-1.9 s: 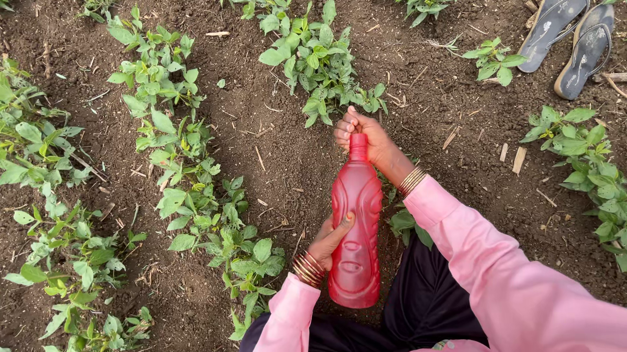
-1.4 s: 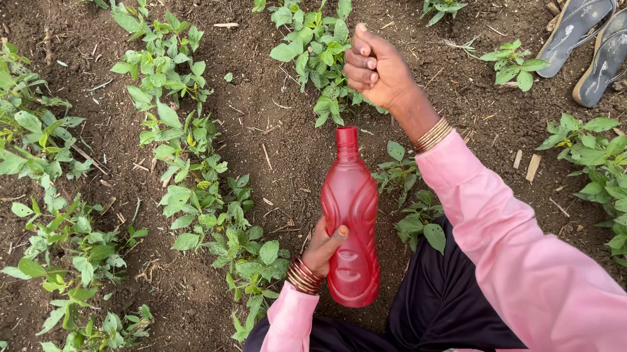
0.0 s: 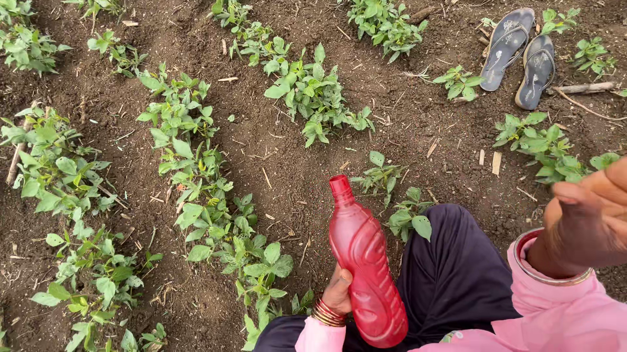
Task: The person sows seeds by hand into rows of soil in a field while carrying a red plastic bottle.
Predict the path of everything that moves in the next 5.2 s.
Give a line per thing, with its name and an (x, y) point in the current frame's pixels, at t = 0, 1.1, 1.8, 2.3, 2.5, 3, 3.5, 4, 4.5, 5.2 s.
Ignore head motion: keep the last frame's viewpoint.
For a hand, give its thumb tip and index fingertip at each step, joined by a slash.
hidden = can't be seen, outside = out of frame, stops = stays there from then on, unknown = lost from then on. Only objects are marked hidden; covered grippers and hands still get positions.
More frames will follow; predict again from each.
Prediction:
red plastic bottle: (364, 264) (400, 286) (402, 283) (404, 291) (404, 291) (403, 292) (393, 284) (399, 288) stops
left hand: (344, 273)/(367, 239) (381, 277)/(401, 261) (389, 272)/(407, 267) (394, 275)/(412, 270) (393, 274)/(411, 272) (392, 274)/(407, 266) (383, 288)/(390, 263) (385, 311)/(396, 251) (382, 316)/(389, 247) (379, 293)/(403, 274)
right hand: (601, 154)/outside (375, 152)/(385, 172) (379, 159)/(388, 175) (383, 167)/(392, 183) (383, 168)/(392, 184) (380, 171)/(390, 186) (377, 159)/(385, 169) (366, 148)/(365, 163) (357, 153)/(345, 159) (378, 172)/(383, 194)

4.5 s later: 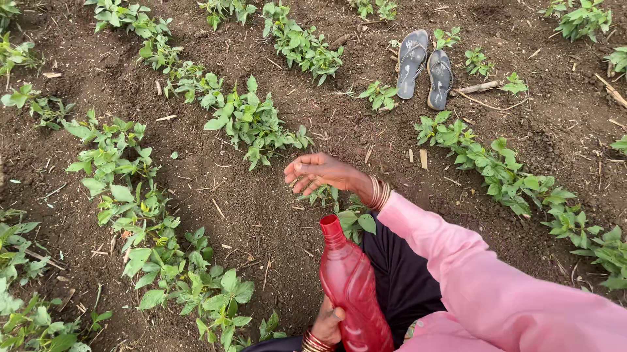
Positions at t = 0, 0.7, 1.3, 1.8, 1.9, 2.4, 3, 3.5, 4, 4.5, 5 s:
red plastic bottle: (351, 290) (357, 290) (361, 281) (360, 282) (360, 281) (357, 284) (357, 278) (320, 229) (293, 238) (302, 242) (305, 241)
left hand: (337, 313)/(339, 248) (339, 295)/(360, 272) (352, 272)/(362, 262) (352, 270)/(353, 259) (350, 271)/(350, 261) (348, 272)/(340, 259) (358, 270)/(326, 255) (322, 227)/(288, 208) (284, 231)/(274, 216) (303, 237)/(316, 227) (295, 230)/(293, 218)
right hand: (296, 167)/(286, 174) (317, 180)/(326, 200) (319, 182)/(330, 196) (318, 186)/(330, 198) (319, 186)/(331, 200) (320, 188)/(331, 201) (325, 183)/(335, 196) (290, 136)/(303, 143) (258, 108)/(259, 116) (272, 159)/(280, 170) (273, 154)/(283, 161)

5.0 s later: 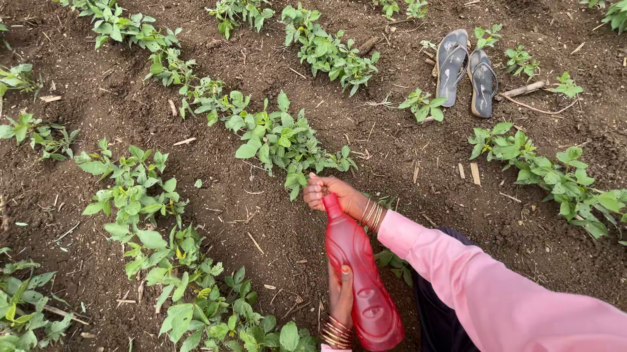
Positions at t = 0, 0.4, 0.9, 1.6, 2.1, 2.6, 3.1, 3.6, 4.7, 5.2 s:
red plastic bottle: (357, 274) (375, 278) (367, 273) (343, 268) (364, 282) (375, 337) outside outside outside outside
left hand: (347, 264)/(339, 246) (363, 281)/(345, 260) (355, 279)/(341, 262) (341, 278)/(323, 242) (352, 293)/(338, 258) (353, 347)/(343, 308) outside/(342, 347) outside/(334, 351) outside outside
right hand: (311, 176)/(323, 184) (278, 67)/(281, 83) (251, 72)/(253, 81) (287, 145)/(277, 145) (287, 179)/(284, 194) (263, 258)/(288, 267) (264, 289)/(288, 300) (263, 285)/(286, 296) (257, 281)/(273, 293) (212, 249)/(220, 255)

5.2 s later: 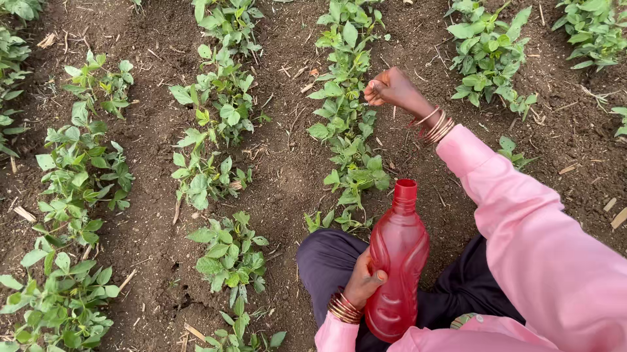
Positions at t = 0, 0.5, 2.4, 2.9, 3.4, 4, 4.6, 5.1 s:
red plastic bottle: (396, 262) (386, 255) (456, 127) (442, 66) (442, 75) (496, 12) outside outside
left hand: (383, 274)/(392, 239) (371, 268)/(377, 243) (461, 172)/(432, 87) (444, 101)/(423, 41) (443, 109)/(413, 46) (494, 56)/outside outside outside
right hand: (370, 83)/(368, 93) (387, 117)/(387, 117) outside/(507, 4) outside outside outside outside (502, 36)/(492, 47)

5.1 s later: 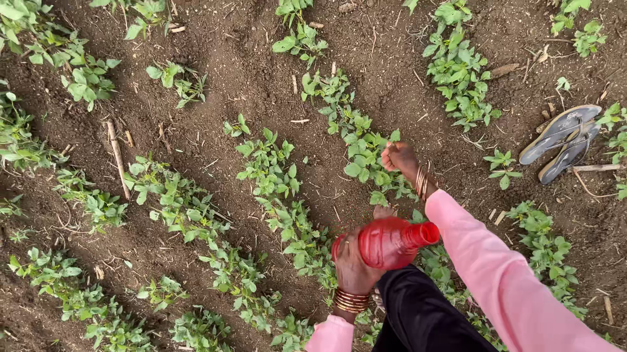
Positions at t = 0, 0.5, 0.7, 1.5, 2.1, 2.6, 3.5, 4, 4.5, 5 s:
red plastic bottle: (382, 244) (350, 240) (327, 212) (221, 110) outside outside outside outside outside outside
left hand: (392, 259)/(359, 225) (364, 251)/(322, 213) (341, 233)/(299, 186) (228, 145)/(178, 84) (194, 40)/outside outside outside outside outside outside
right hand: (387, 142)/(383, 154) (396, 85)/(387, 89) (396, 75)/(384, 78) outside outside outside outside outside outside outside

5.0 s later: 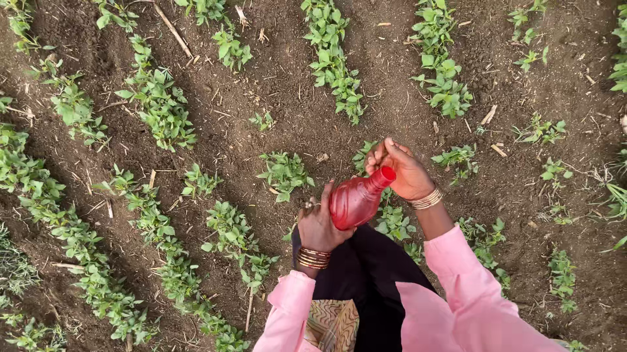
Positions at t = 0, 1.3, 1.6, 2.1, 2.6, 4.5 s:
red plastic bottle: (353, 203) (263, 118) (265, 123) (286, 137) (318, 143) outside
left hand: (352, 226)/(328, 180) (267, 152)/(241, 94) (270, 158)/(242, 98) (288, 173)/(266, 111) (315, 177)/(303, 117) outside
right hand: (390, 137)/(380, 154) (291, 5)/(296, 32) (296, 18)/(301, 44) (330, 45)/(332, 67) (380, 57)/(380, 80) outside

